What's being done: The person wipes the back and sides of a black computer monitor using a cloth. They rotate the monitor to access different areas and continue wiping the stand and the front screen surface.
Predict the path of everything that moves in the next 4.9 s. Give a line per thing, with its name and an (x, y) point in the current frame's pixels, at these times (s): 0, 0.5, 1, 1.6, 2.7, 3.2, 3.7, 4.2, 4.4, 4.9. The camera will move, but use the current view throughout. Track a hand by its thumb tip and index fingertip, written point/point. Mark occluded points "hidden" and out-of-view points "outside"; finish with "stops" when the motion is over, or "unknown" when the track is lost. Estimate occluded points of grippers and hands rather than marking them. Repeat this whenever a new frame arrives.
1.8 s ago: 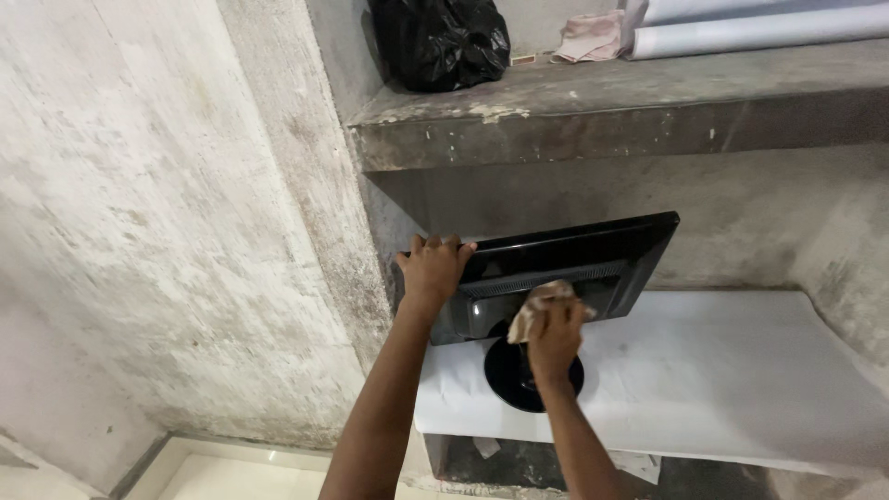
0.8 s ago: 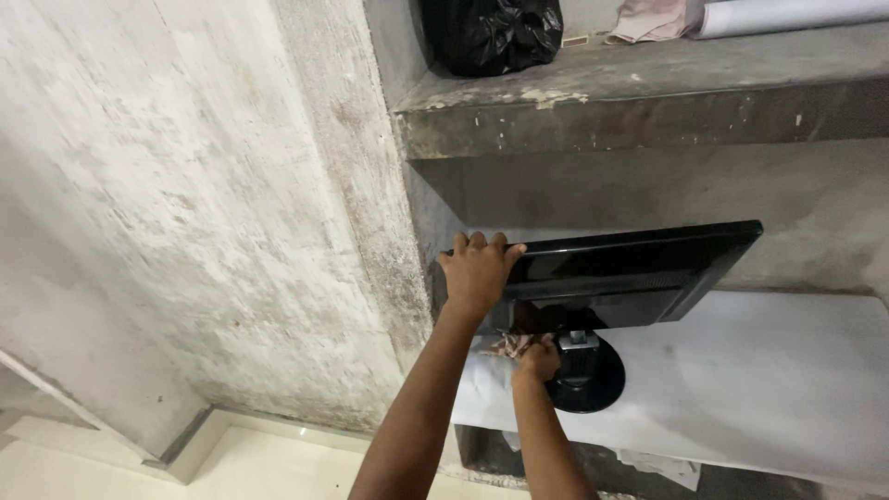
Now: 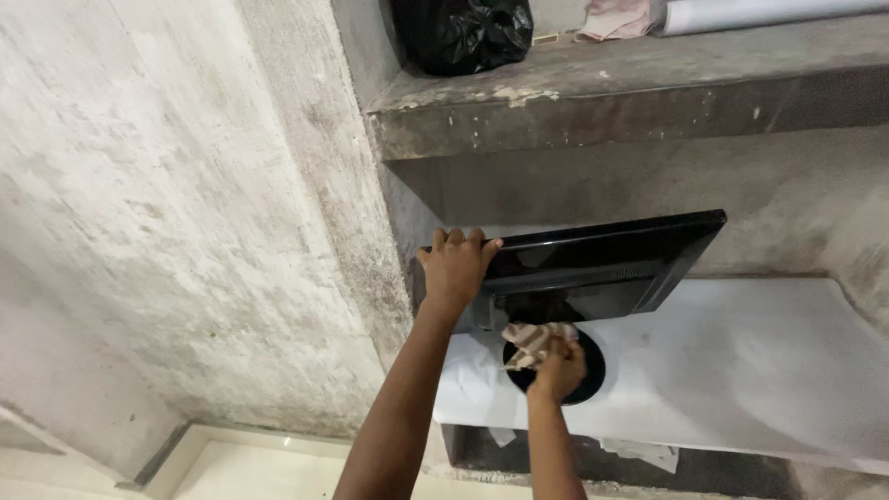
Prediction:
brown and cream striped cloth: (536, 342) (561, 341) (548, 343) (559, 344) (643, 329) (658, 235) (607, 238) (589, 221) (557, 221) (666, 227)
right hand: (555, 334)/(560, 334) (557, 338)/(563, 329) (536, 353)/(547, 331) (572, 333)/(576, 324) (660, 313)/(652, 308) (639, 255)/(656, 225) (608, 232)/(614, 213) (574, 251)/(580, 230) (541, 258)/(546, 227) (656, 228)/(665, 208)

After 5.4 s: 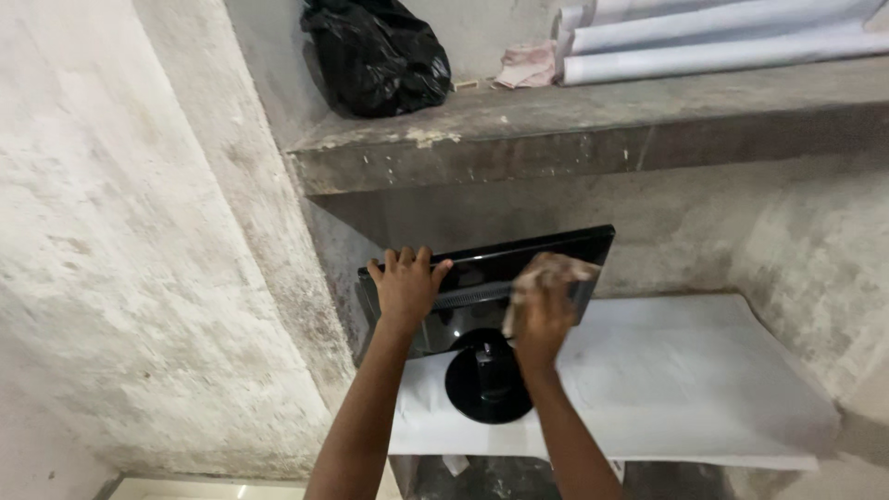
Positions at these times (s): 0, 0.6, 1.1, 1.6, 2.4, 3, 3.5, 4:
brown and cream striped cloth: (547, 281) (533, 346) (532, 369) (538, 376) (481, 402) (471, 391) (533, 399) (530, 422)
right hand: (522, 292)/(533, 282) (527, 352)/(528, 340) (527, 387)/(524, 370) (537, 386)/(537, 369) (469, 423)/(465, 407) (443, 415)/(455, 391) (527, 393)/(526, 391) (533, 405)/(531, 398)

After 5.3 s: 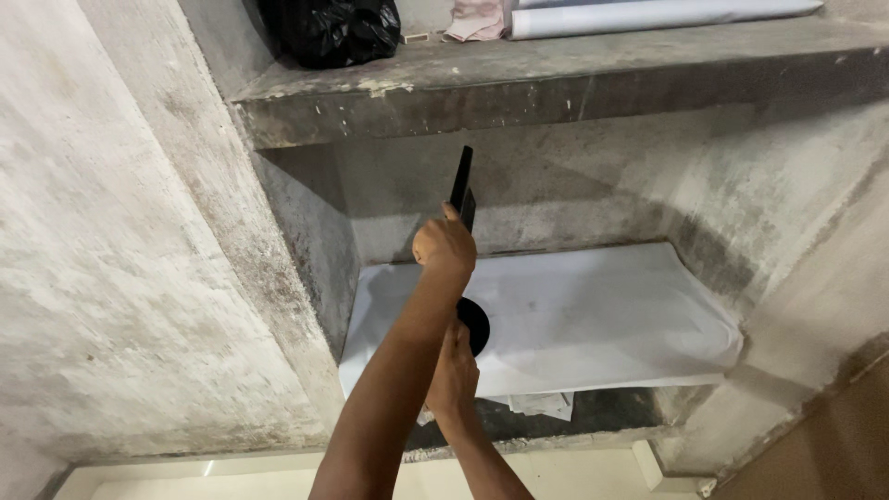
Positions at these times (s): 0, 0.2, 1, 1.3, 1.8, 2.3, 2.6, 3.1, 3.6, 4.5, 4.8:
black computer monitor with round stand: (456, 250) (458, 252) (440, 262) (441, 255) stops
brown and cream striped cloth: (437, 401) (425, 409) (467, 334) (449, 309) (451, 322) (435, 335) (427, 314) (459, 261) (509, 218) (404, 340) (414, 332)
left hand: (456, 241)/(441, 200) (456, 242)/(438, 201) (436, 255)/(414, 227) (433, 255)/(415, 228) (431, 257)/(412, 235) (436, 253)/(413, 232) (436, 248)/(414, 230) stops
right hand: (411, 357)/(452, 306) (404, 358)/(454, 306) (477, 318)/(488, 305) (442, 306)/(454, 289) (440, 331)/(448, 304) (445, 322)/(448, 308) (413, 317)/(419, 295) (431, 278)/(437, 250) (498, 210)/(501, 199) (385, 369)/(374, 348) (394, 336)/(398, 321)

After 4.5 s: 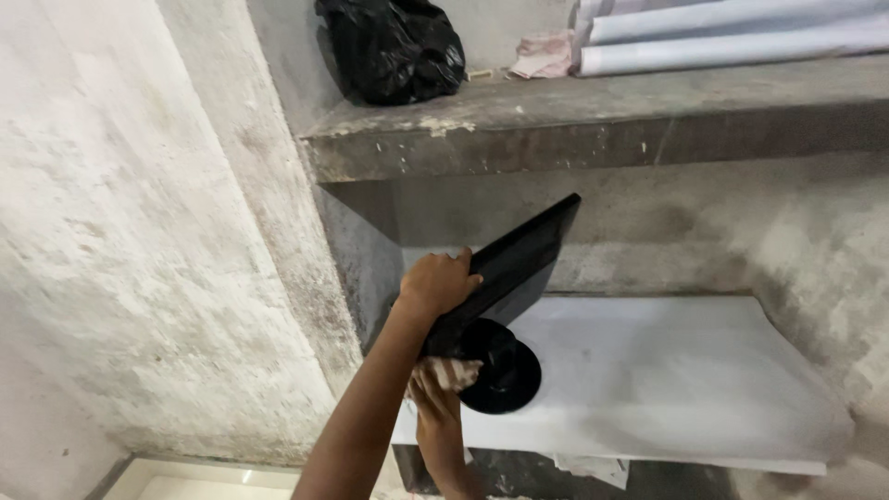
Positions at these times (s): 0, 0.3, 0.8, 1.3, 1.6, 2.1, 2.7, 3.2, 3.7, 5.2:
brown and cream striped cloth: (444, 374) (455, 367) (449, 411) (462, 387) (500, 321) (546, 300) (428, 390) (448, 388) (500, 330) (576, 204)
left hand: (480, 280)/(461, 259) (479, 279)/(461, 257) (479, 280)/(458, 257) (478, 283)/(457, 261) (472, 280)/(452, 261) (459, 279)/(441, 259) (474, 283)/(455, 262) (478, 283)/(460, 262) (475, 280)/(453, 261) (461, 296)/(440, 259)
right hand: (422, 402)/(413, 380) (434, 370)/(439, 355) (440, 406)/(446, 395) (471, 378)/(474, 372) (454, 334)/(481, 312) (533, 286)/(547, 275) (447, 378)/(455, 366) (475, 372)/(480, 367) (476, 335)/(491, 311) (539, 226)/(547, 224)

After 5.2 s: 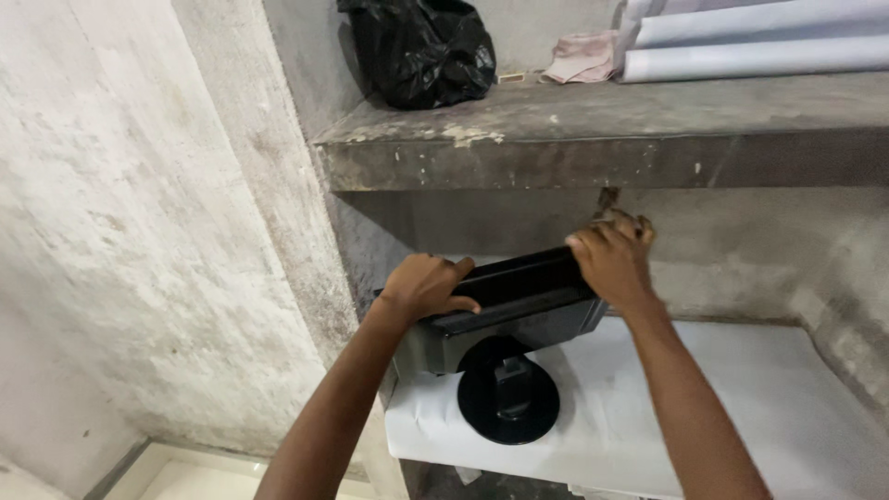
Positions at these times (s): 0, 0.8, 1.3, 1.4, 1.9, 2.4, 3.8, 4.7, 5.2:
brown and cream striped cloth: (611, 218) (571, 269) (545, 267) (548, 268) (576, 267) (631, 237) (526, 259) (425, 261) (464, 259)
left hand: (481, 312)/(459, 270) (491, 305)/(471, 254) (498, 286)/(466, 261) (496, 285)/(467, 255) (516, 292)/(490, 260) (516, 293)/(492, 260) (497, 286)/(486, 253) (393, 295)/(384, 271) (396, 295)/(391, 267)
right hand: (569, 240)/(578, 237) (520, 247)/(529, 251) (498, 245)/(506, 250) (500, 244)/(508, 250) (529, 247)/(530, 249) (635, 239)/(634, 230) (502, 245)/(510, 246) (403, 278)/(401, 251) (452, 265)/(457, 249)

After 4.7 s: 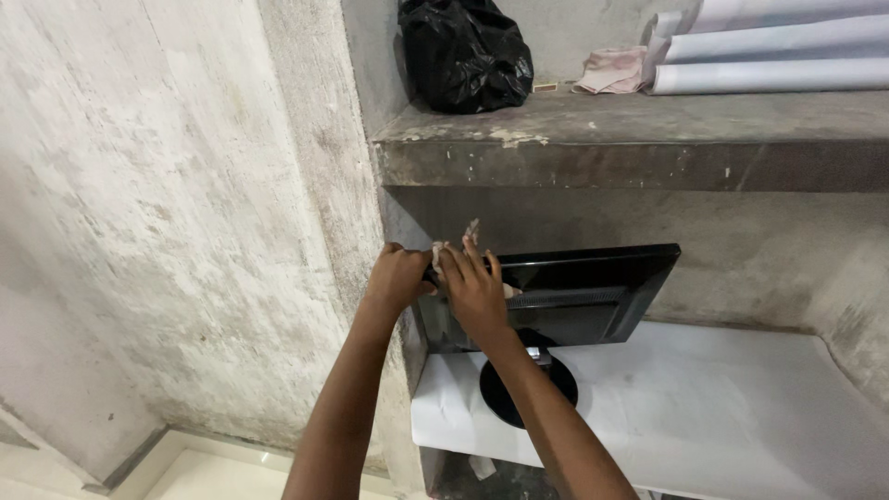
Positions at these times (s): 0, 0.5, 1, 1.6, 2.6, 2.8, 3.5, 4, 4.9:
brown and cream striped cloth: (465, 260) (500, 260) (602, 271) (669, 267) (545, 369) (544, 368) (514, 363) (471, 393) hidden
left hand: (430, 292)/(423, 268) (434, 292)/(430, 265) (446, 285)/(434, 263) (569, 290)/(541, 264) (567, 292)/(537, 265) (567, 292)/(539, 261) (559, 289)/(539, 253) (534, 287)/(497, 262) (533, 285)/(498, 257)
right hand: (443, 276)/(443, 250) (489, 265)/(493, 250) (599, 249)/(608, 252) (683, 258)/(679, 249) (561, 356)/(551, 365) (554, 363)/(557, 365) (507, 373)/(511, 357) (473, 388)/(472, 385) (440, 371)/(427, 369)

